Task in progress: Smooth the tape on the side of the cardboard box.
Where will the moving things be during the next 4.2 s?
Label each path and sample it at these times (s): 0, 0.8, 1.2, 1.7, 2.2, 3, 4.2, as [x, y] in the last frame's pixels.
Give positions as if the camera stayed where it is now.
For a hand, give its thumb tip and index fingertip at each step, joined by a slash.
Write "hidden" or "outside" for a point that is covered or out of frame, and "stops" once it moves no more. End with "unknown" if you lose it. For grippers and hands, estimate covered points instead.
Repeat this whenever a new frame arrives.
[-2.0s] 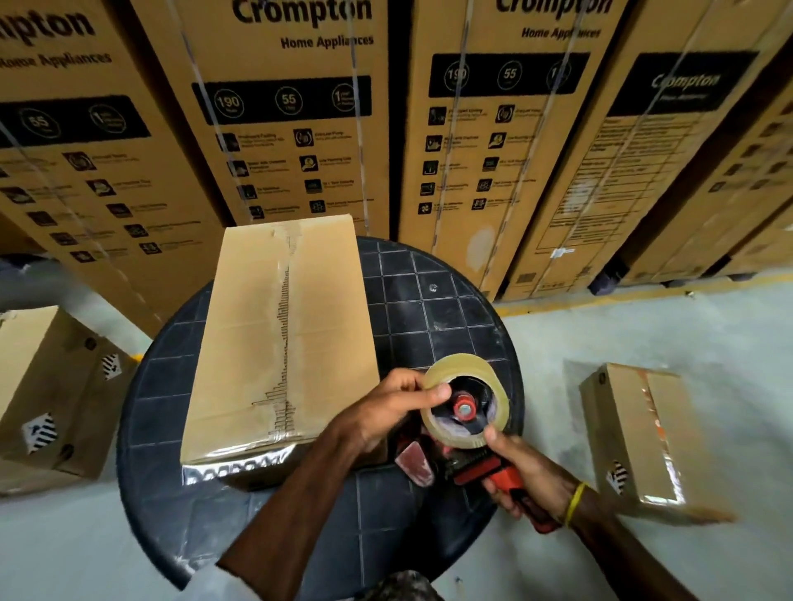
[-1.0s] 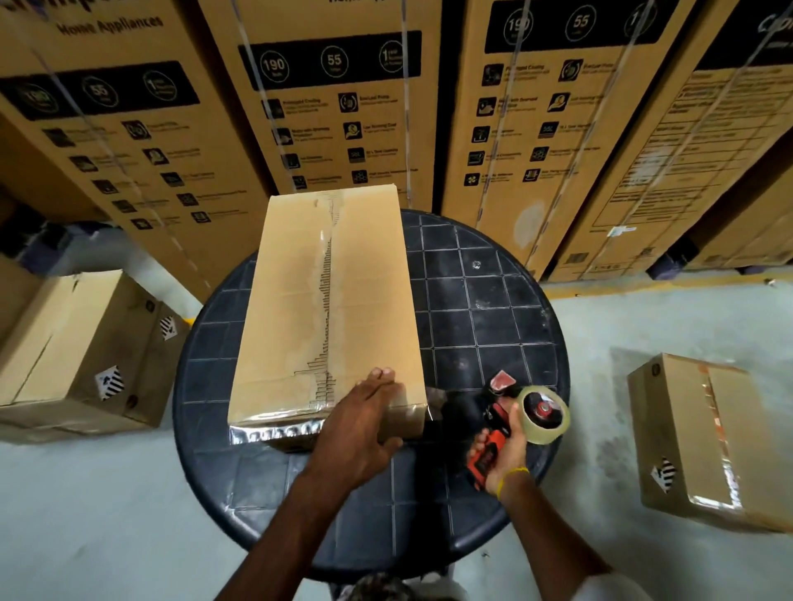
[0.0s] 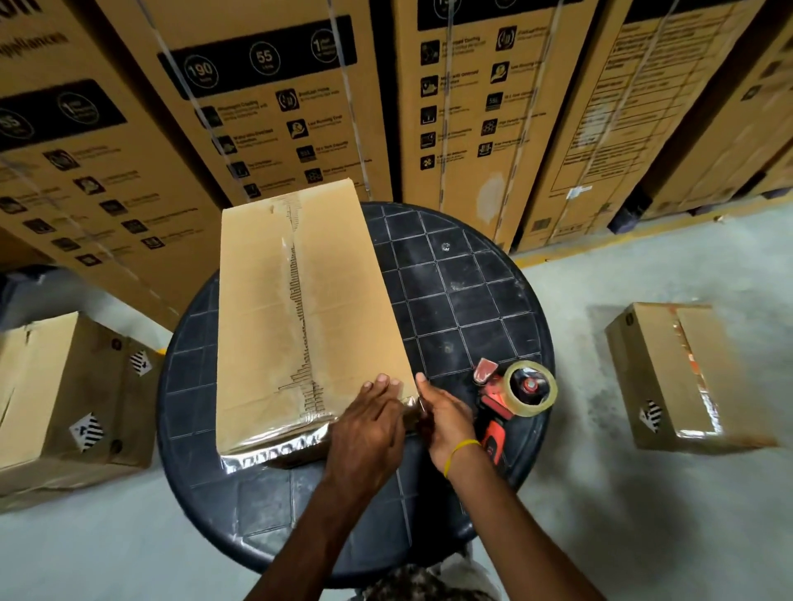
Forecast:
left hand: [394, 413]/[397, 397] [396, 427]/[399, 407] [394, 415]/[400, 394] [391, 426]/[408, 413] [387, 414]/[368, 382] [382, 415]/[366, 362] [181, 440]/[223, 457]
right hand: [411, 381]/[415, 391] [430, 444]/[425, 384] [437, 423]/[420, 411] [398, 396]/[397, 411] [399, 397]/[403, 419] [383, 410]/[390, 373] [323, 430]/[318, 383]

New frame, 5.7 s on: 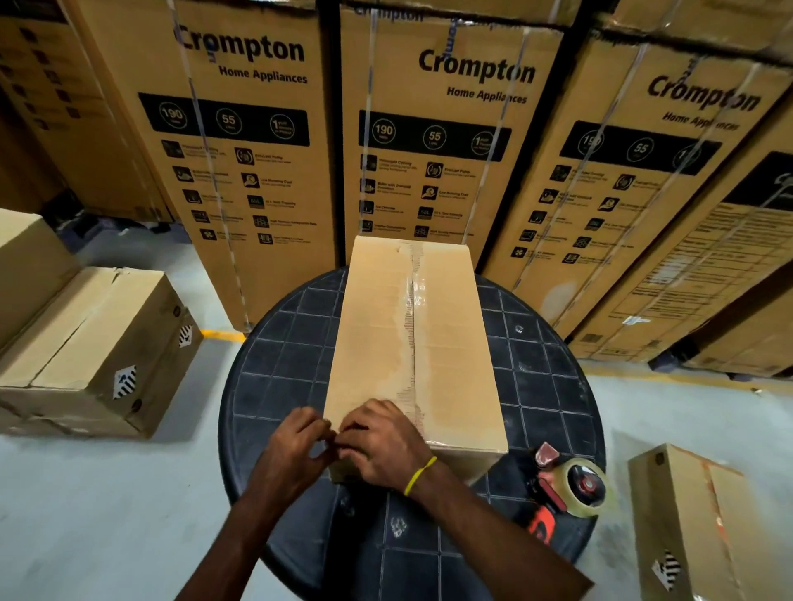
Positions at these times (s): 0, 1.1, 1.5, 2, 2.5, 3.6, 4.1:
brown cardboard box with clear tape: [414, 351] [414, 351] [414, 351] [416, 354] [406, 360] [350, 413] [370, 401]
left hand: [341, 440]/[327, 437] [333, 451]/[332, 431] [326, 442]/[321, 422] [323, 434]/[316, 422] [405, 406]/[381, 393] [347, 525]/[319, 400] [418, 467]/[353, 365]
right hand: [341, 449]/[338, 439] [492, 461]/[494, 445] [501, 458]/[509, 446] [507, 444]/[512, 442] [466, 466]/[477, 452] [388, 388]/[371, 367] [467, 364]/[468, 346]

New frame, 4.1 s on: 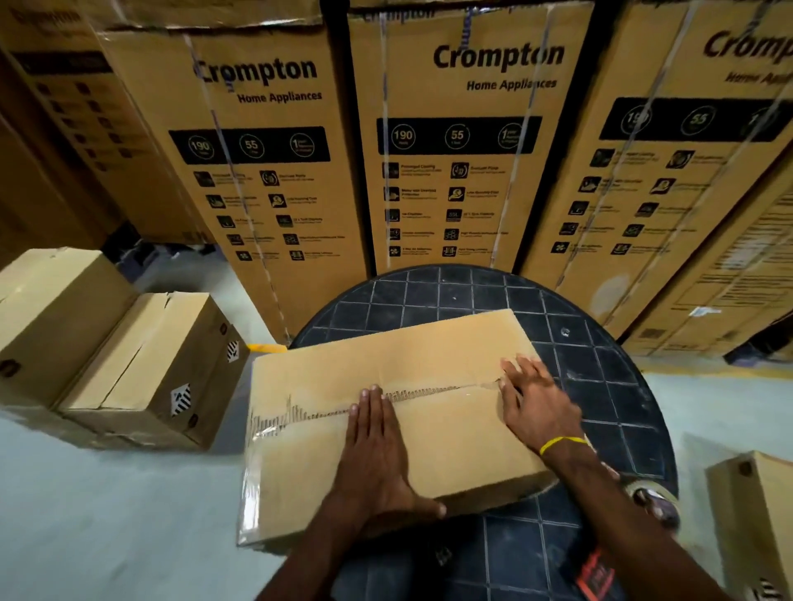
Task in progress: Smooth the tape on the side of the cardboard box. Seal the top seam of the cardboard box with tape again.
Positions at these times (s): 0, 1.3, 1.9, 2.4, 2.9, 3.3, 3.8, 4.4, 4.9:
brown cardboard box with clear tape: [403, 424] [461, 370] [448, 364] stops
red tape dispenser with tape roll: [642, 514] [642, 514] [642, 514] [642, 514] [639, 521] [658, 491] [582, 457] [495, 447] [472, 425]
left hand: [454, 503]/[381, 390] [438, 507]/[468, 437] [451, 494]/[443, 432] [478, 475]/[446, 422] [474, 476]/[441, 422] [472, 477]/[442, 421] [481, 409]/[507, 441] [410, 443]/[391, 439] [389, 437]/[381, 433]
right hand: [504, 382]/[505, 361] [477, 477]/[499, 437] [458, 481]/[482, 432] [538, 486]/[554, 457] [591, 526]/[581, 546] [607, 498]/[616, 503] [542, 501]/[547, 503] [486, 511]/[494, 440] [478, 474]/[474, 430]

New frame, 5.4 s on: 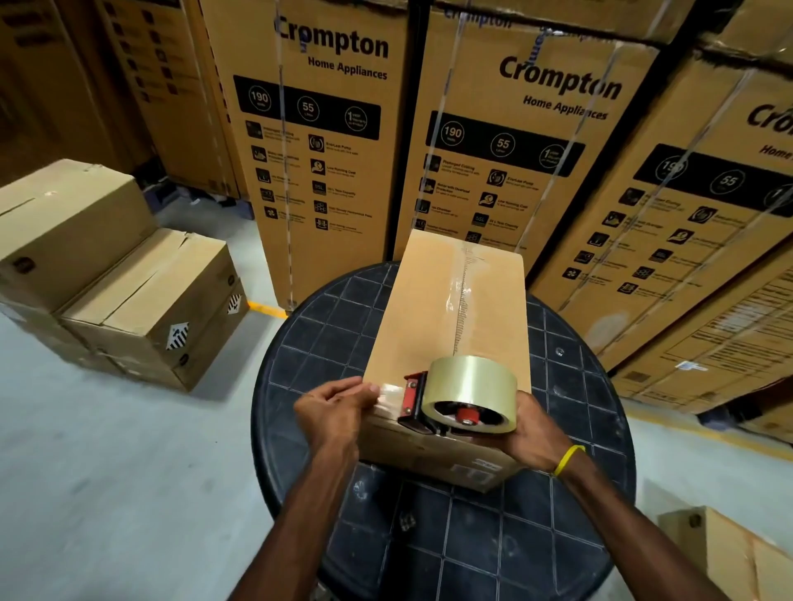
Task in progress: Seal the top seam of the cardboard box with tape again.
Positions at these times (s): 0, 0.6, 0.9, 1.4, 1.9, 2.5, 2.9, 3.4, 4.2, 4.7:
red tape dispenser with tape roll: [458, 400] [488, 417] [486, 418] [490, 427] [490, 423] [487, 422] [487, 424] [594, 454] [604, 463] [612, 474]
left hand: [376, 392]/[357, 383] [335, 393]/[311, 392] [335, 401]/[313, 397] [352, 415]/[335, 414] [337, 462]/[330, 423] [392, 460]/[370, 386] [390, 478]/[425, 430] [385, 475]/[422, 430] [512, 510]/[525, 448] [546, 454]/[540, 451]
right hand: [463, 434]/[464, 408] [494, 447]/[494, 430] [495, 451]/[497, 441] [503, 458]/[502, 439] [499, 458]/[497, 437] [497, 456]/[503, 446] [499, 457]/[504, 447] [607, 501]/[602, 470] [621, 505]/[609, 469] [630, 511]/[620, 493]

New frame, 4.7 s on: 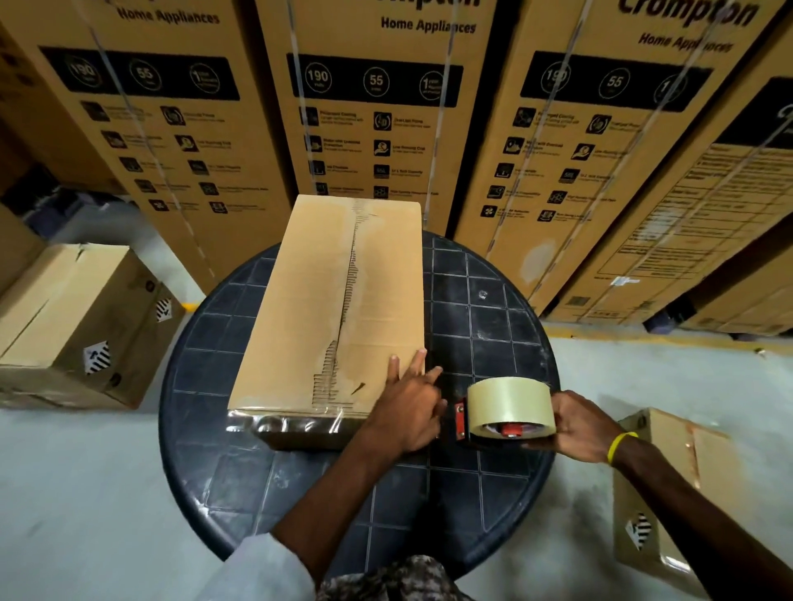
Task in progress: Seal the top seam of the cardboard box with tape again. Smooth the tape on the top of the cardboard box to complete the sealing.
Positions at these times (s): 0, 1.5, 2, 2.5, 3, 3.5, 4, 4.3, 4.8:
red tape dispenser with tape roll: [504, 414] [494, 448] stops
left hand: [437, 409]/[435, 406] [452, 370]/[448, 418] [431, 458]/[430, 398] [384, 438]/[397, 416] [393, 437]/[398, 417] [391, 434]/[400, 405] [390, 439]/[401, 409] stops
right hand: [517, 449]/[519, 430] [437, 421]/[425, 425] [424, 414]/[421, 418] [419, 413]/[417, 422] [404, 462]/[427, 400] [421, 469]/[398, 433] [415, 411]/[412, 435] [410, 411]/[409, 435] [408, 412]/[407, 431]

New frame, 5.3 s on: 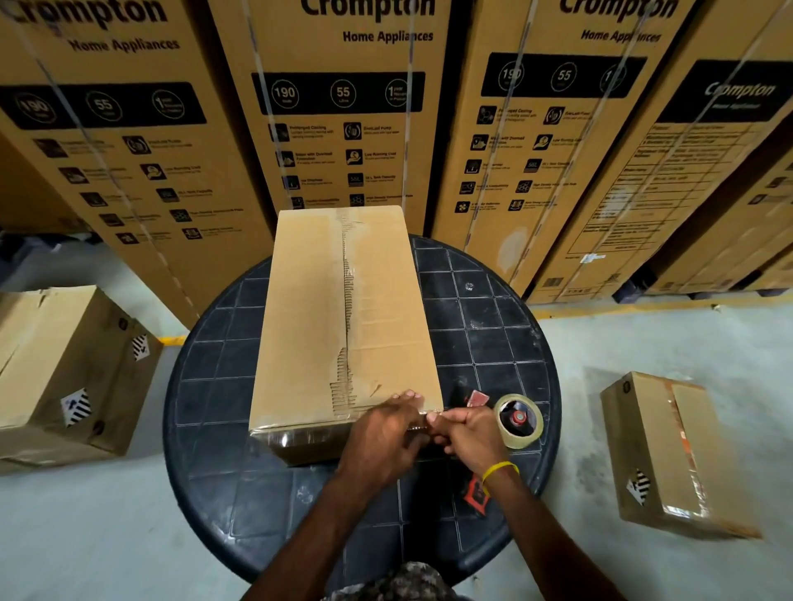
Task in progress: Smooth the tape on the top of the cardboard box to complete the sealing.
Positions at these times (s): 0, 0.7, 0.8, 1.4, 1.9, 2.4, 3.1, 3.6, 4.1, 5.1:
left hand: [420, 436]/[419, 412] [407, 431]/[391, 402] [404, 440]/[391, 403] [377, 429]/[352, 387] [302, 403]/[290, 388] [233, 417]/[274, 443] [281, 436]/[244, 456] [270, 424]/[261, 417] [276, 427]/[265, 424] [250, 426]/[255, 403]
right hand: [429, 418]/[428, 428] [426, 427]/[433, 377] [424, 420]/[426, 378] [399, 422]/[409, 385] [365, 417]/[372, 384] [368, 424]/[368, 381] [368, 425]/[368, 383] [280, 431]/[273, 425] [381, 416]/[374, 407] [432, 416]/[430, 393]

